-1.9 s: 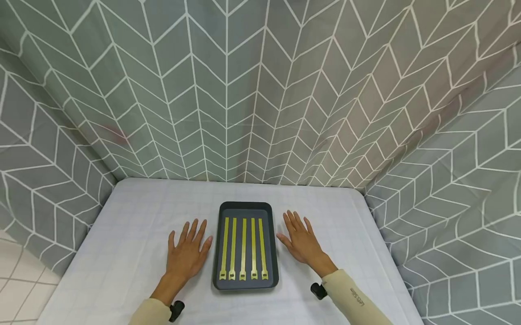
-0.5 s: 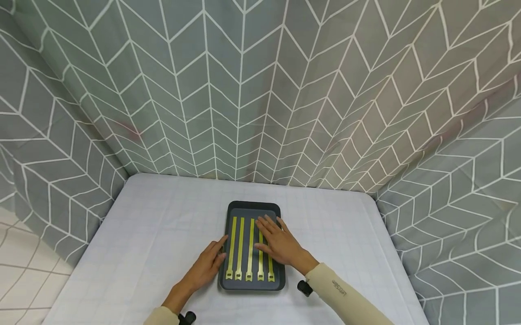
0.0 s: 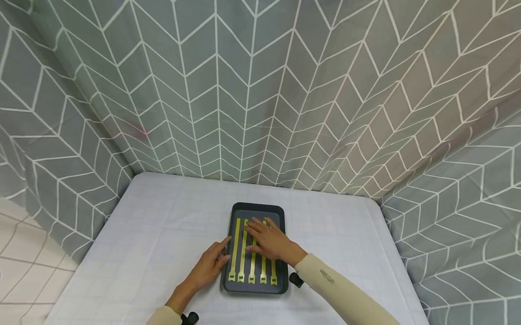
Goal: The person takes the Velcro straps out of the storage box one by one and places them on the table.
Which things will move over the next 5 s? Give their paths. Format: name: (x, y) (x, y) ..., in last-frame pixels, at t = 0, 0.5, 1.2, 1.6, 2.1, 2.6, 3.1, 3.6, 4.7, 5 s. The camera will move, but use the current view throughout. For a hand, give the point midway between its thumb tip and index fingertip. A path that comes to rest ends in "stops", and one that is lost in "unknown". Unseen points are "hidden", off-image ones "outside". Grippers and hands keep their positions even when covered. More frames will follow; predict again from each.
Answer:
yellow Velcro strap: (235, 249) (235, 249) (235, 249) (235, 248) (235, 246) (238, 242) (248, 236) (264, 228) (308, 229) (315, 236)
right hand: (243, 241) (235, 243) (231, 249) (231, 248) (232, 247) (235, 241) (249, 234) (265, 229) (305, 229) (313, 237)

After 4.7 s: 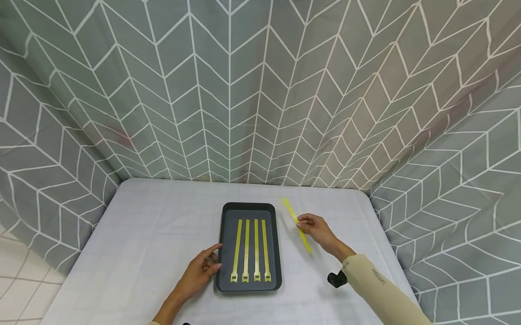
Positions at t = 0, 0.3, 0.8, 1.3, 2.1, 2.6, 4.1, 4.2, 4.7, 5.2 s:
yellow Velcro strap: (297, 224) (305, 231) (310, 242) (317, 245) (320, 246) (320, 246) (318, 243) stops
right hand: (295, 225) (303, 232) (311, 243) (317, 247) (321, 249) (321, 250) (277, 235) (272, 236) (259, 238) (244, 241)

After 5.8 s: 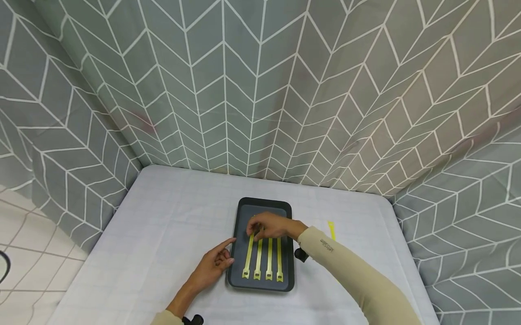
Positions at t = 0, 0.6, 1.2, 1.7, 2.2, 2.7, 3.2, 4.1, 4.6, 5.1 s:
yellow Velcro strap: (250, 246) (250, 246) (249, 245) (248, 245) (246, 241) (247, 230) (255, 215) (283, 217) (297, 225) (308, 235)
right hand: (249, 241) (245, 244) (247, 248) (245, 248) (242, 243) (244, 233) (251, 218) (279, 216) (295, 225) (308, 235)

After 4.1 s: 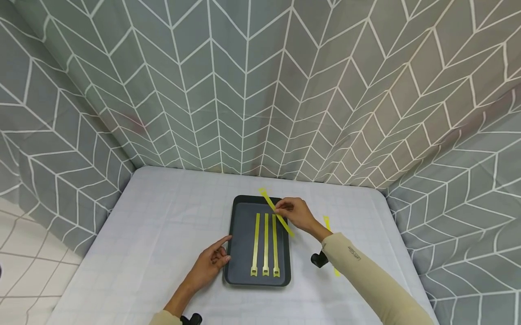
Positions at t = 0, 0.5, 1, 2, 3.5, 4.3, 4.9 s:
yellow Velcro strap: (278, 213) (292, 221) (303, 230) (320, 242) stops
right hand: (273, 212) (289, 221) (302, 231) (320, 243) (323, 245) (314, 231) (298, 230)

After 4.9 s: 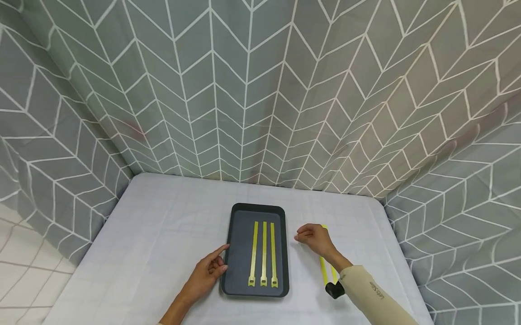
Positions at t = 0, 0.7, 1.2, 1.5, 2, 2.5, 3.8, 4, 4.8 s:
yellow Velcro strap: (254, 253) (254, 253) (254, 253) (254, 253) (254, 253) (254, 253) (252, 251) (252, 250) (241, 242)
right hand: (296, 238) (284, 230) (267, 234) (260, 238) (254, 248) (249, 254) (249, 258) (248, 257) (238, 248)

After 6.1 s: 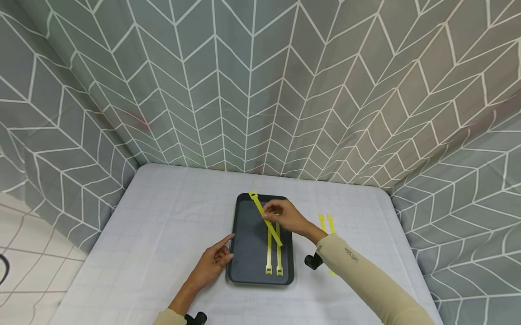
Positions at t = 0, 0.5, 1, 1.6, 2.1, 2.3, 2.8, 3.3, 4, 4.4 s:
yellow Velcro strap: (267, 219) (290, 219) (302, 230) (307, 238) (308, 243) (309, 243) (314, 244) stops
right hand: (261, 217) (287, 215) (300, 225) (305, 234) (307, 237) (309, 239) (313, 240) stops

